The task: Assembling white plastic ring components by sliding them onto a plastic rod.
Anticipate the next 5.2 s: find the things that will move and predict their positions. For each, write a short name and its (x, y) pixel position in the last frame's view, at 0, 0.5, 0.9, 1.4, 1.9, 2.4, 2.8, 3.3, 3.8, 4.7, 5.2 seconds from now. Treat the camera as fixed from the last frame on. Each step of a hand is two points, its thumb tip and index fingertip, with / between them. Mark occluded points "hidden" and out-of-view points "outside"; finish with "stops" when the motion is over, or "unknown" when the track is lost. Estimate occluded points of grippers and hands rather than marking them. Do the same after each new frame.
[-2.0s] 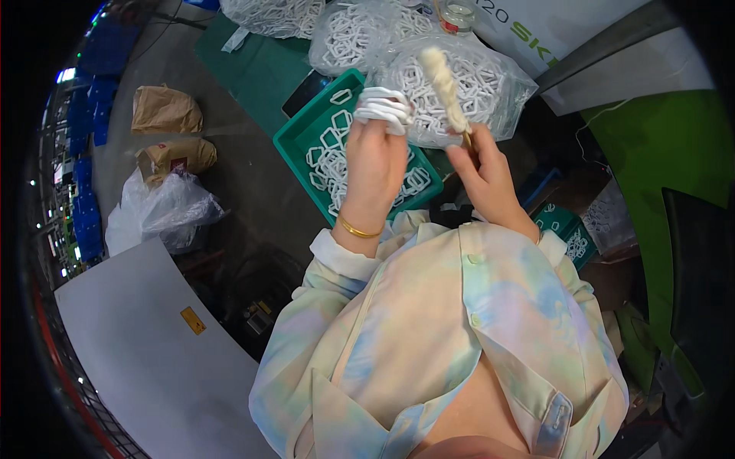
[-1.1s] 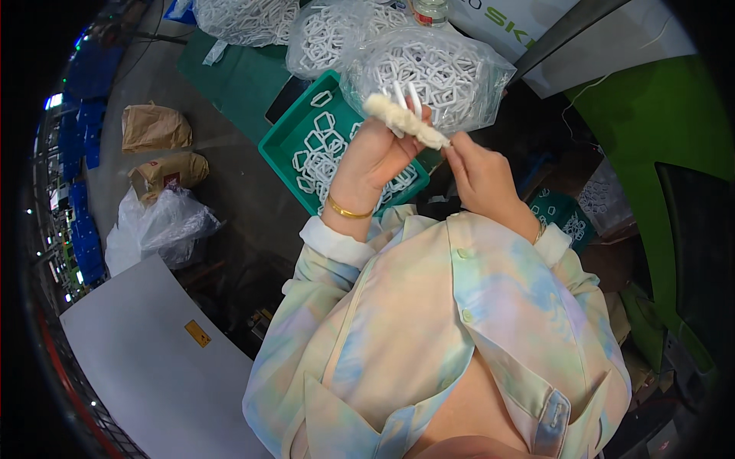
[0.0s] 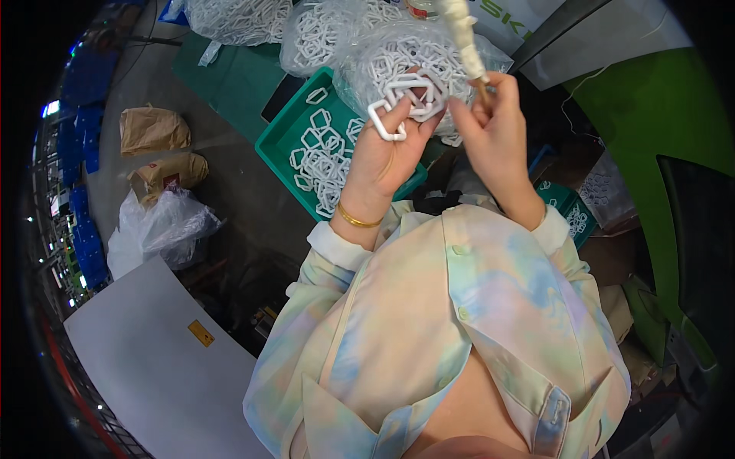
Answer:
cream cloth-wrapped stick: (466, 40) (423, 87) (441, 79) (510, 67) (514, 69) (495, 79) (493, 82) (477, 91) (397, 102) (398, 137) (453, 40)
bunch of white plastic rings: (407, 103) (399, 102) (397, 102) (412, 56) hidden hidden hidden hidden hidden hidden hidden
bunch of white plastic rings: hidden hidden hidden hidden hidden hidden hidden (338, 138) (346, 106) (375, 101) (401, 112)
left hand: (403, 95)/(412, 74) (400, 101)/(408, 78) (402, 98)/(408, 68) (399, 62)/(417, 41) (320, 95)/(315, 86) (397, 170)/(390, 160) (371, 145)/(370, 138) (336, 141)/(331, 132) (348, 105)/(344, 92) (378, 91)/(392, 83) (393, 95)/(412, 83)
right hand: (451, 102)/(478, 86) (460, 126)/(458, 131) (469, 125)/(467, 130) (522, 109)/(512, 117) (526, 110)/(516, 120) (510, 120)/(503, 132) (511, 124)/(503, 134) (498, 129)/(493, 138) (418, 143)/(422, 139) (438, 155)/(443, 154) (442, 101)/(455, 85)

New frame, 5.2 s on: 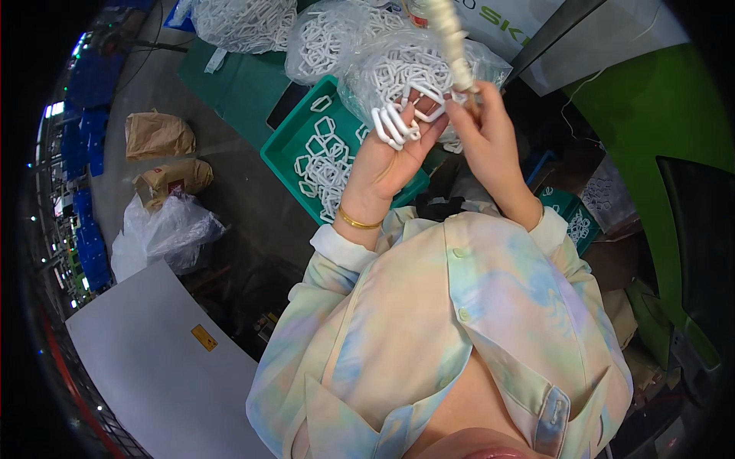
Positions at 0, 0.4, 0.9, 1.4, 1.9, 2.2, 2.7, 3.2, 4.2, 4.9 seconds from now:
cream cloth-wrapped stick: (454, 48) (430, 64) (429, 88) (494, 63) (507, 67) (500, 66) (501, 66) (505, 75) (485, 85) (490, 90)
bunch of white plastic rings: (404, 118) (403, 115) (392, 115) (383, 79) (374, 77) hidden hidden hidden hidden hidden
left hand: (397, 102)/(415, 90) (407, 105)/(424, 91) (396, 105)/(403, 86) (387, 74)/(389, 49) (384, 71)/(386, 48) (423, 115)/(435, 99) (429, 94)/(426, 75) (357, 84)/(352, 79) (363, 138)/(362, 128) (386, 152)/(386, 143)
right hand: (444, 107)/(457, 92) (429, 126)/(451, 107) (458, 126)/(461, 132) (514, 104)/(505, 114) (521, 106)/(511, 119) (516, 103)/(507, 115) (518, 102)/(507, 114) (519, 113)/(511, 123) (505, 123)/(498, 135) (509, 127)/(501, 139)

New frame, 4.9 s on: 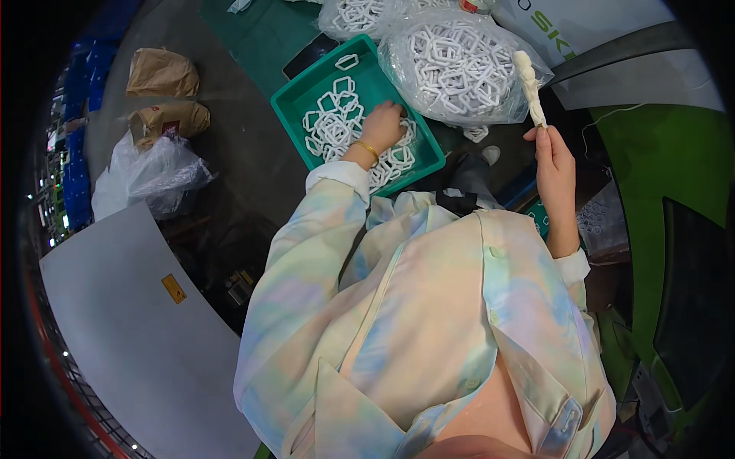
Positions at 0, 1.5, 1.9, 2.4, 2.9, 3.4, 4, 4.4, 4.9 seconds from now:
cream cloth-wrapped stick: (531, 90) (509, 89) (430, 95) (468, 57) (471, 85) (479, 57) (476, 50) (466, 75) (513, 62)
bunch of white plastic rings: hidden (373, 115) (396, 91) (452, 105) (434, 100) (437, 105) (439, 102) (433, 90) (428, 75)
left hand: (401, 126)/(402, 117) (368, 117)/(372, 109) (396, 92)/(400, 74) (447, 97)/(453, 73) (434, 85)/(451, 82) (447, 84)/(469, 76) (452, 95)/(466, 84) (443, 90)/(452, 64) (425, 74)/(442, 54)
right hand: (541, 130)/(530, 139) (523, 129)/(514, 136) (458, 136)/(455, 138) (449, 135)/(475, 123) (490, 130)/(490, 135) (468, 118)/(489, 98) (458, 118)/(487, 105) (496, 117)/(497, 122) (521, 111)/(507, 121)

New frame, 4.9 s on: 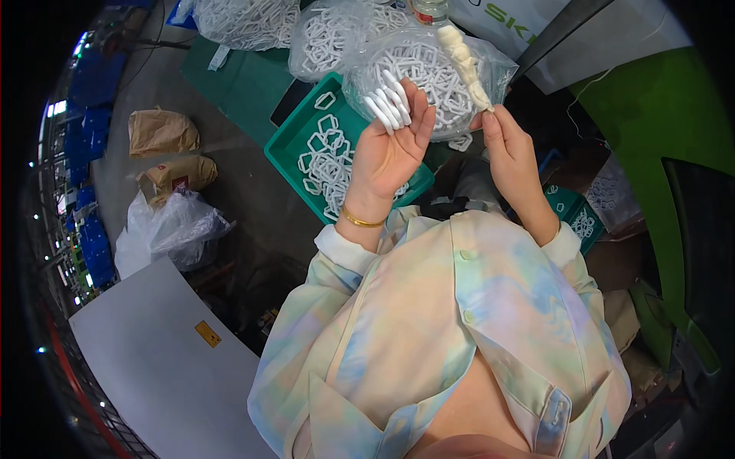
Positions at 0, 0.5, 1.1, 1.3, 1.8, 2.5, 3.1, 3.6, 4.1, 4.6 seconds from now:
cream cloth-wrapped stick: (466, 69) (497, 69) (509, 60) (508, 62) (503, 66) (504, 68) (508, 70) (510, 74) (505, 78) (500, 79)
bunch of white plastic rings: (389, 104) (410, 87) (388, 66) (380, 58) hidden hidden hidden hidden hidden hidden
left hand: (386, 105)/(396, 82) (406, 79)/(427, 73) (392, 58)/(394, 45) (380, 57)/(375, 43) (428, 87)/(431, 66) (437, 78)/(442, 50) (385, 72)/(390, 56) (391, 181)/(386, 167) (340, 143)/(332, 139) (336, 136)/(334, 132)
right hand: (485, 116)/(476, 128) (510, 111)/(500, 123) (519, 99)/(509, 111) (518, 101)/(508, 114) (515, 103)/(506, 116) (516, 106)/(506, 118) (521, 111)/(511, 122) (521, 116)/(509, 128) (517, 121)/(506, 133) (515, 120)/(505, 135)

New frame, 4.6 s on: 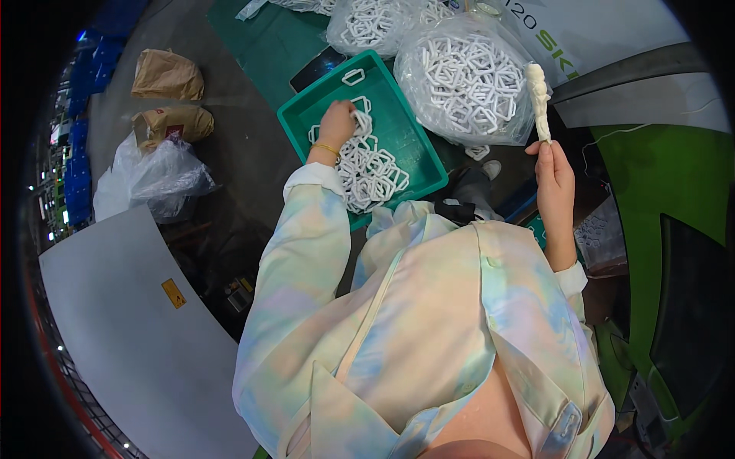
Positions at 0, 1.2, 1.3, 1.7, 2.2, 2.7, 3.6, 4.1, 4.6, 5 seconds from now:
cream cloth-wrapped stick: (540, 103) (455, 94) (479, 89) (478, 78) (463, 109) (471, 79) (499, 87) (551, 79) (559, 87) (546, 93)
bunch of white plastic rings: (357, 118) (416, 97) (428, 104) (470, 126) (449, 118) (448, 115) (457, 102) (470, 42) hidden hidden
left hand: (352, 115)/(351, 111) (412, 100)/(423, 84) (423, 98)/(435, 88) (457, 114)/(461, 96) (454, 107)/(468, 104) (461, 103)/(473, 97) (454, 103)/(464, 81) (470, 48)/(483, 34) (370, 21)/(374, 13) (354, 103)/(350, 99)
right hand: (544, 145)/(530, 156) (466, 143)/(462, 147) (473, 139)/(474, 139) (466, 143)/(481, 138) (483, 156)/(485, 158) (465, 142)/(488, 122) (508, 137)/(500, 142) (555, 123)/(542, 129) (561, 128)/(549, 134) (551, 134)/(539, 142)

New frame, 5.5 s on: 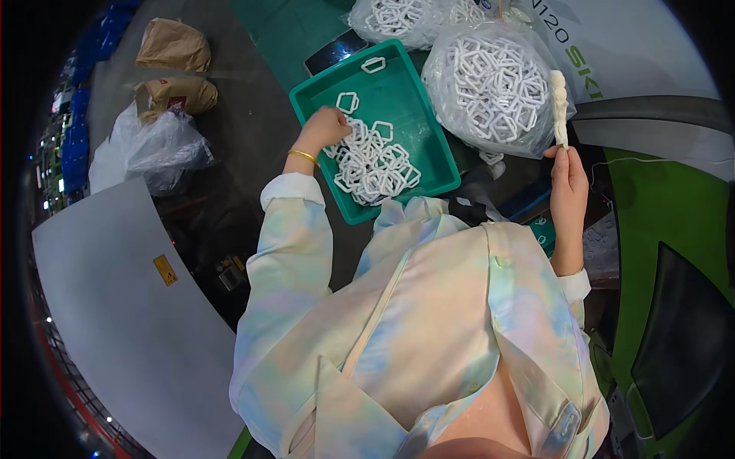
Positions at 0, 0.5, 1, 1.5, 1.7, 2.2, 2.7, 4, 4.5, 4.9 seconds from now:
cream cloth-wrapped stick: (559, 110) (551, 107) (532, 110) (502, 105) (492, 79) (482, 122) (539, 98) (510, 123) (554, 81) (576, 87)
bunch of white plastic rings: hidden (354, 122) (346, 107) (387, 109) (449, 130) (448, 96) (498, 138) (502, 111) (497, 103) (495, 109)
left hand: (348, 131)/(340, 128) (361, 134)/(358, 119) (346, 103)/(346, 98) (389, 108)/(390, 90) (451, 127)/(459, 111) (454, 89)/(461, 68) (509, 130)/(522, 119) (516, 100)/(535, 111) (505, 88)/(532, 92) (519, 107)/(531, 81)
right hand: (563, 150)/(549, 158) (556, 148)/(544, 156) (542, 153)/(531, 158) (514, 153)/(504, 154) (495, 138)/(492, 131) (499, 169)/(491, 165) (494, 171)/(519, 138) (532, 169)/(531, 170) (544, 131)/(541, 121) (541, 120)/(550, 114)

